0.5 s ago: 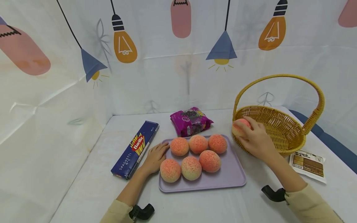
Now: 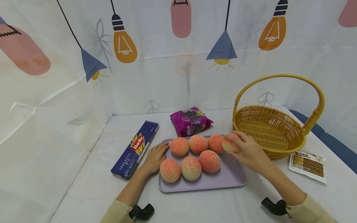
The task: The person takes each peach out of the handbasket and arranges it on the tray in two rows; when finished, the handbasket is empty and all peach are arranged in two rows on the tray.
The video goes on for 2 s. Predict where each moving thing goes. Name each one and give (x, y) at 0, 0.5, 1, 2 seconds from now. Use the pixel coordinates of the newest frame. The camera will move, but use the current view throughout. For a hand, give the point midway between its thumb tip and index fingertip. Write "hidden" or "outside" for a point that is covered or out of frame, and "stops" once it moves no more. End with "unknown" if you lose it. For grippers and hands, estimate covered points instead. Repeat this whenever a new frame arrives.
pink and yellow peach: (231, 143) (229, 154) (229, 158) hidden
right hand: (230, 147) (227, 158) (227, 162) unknown

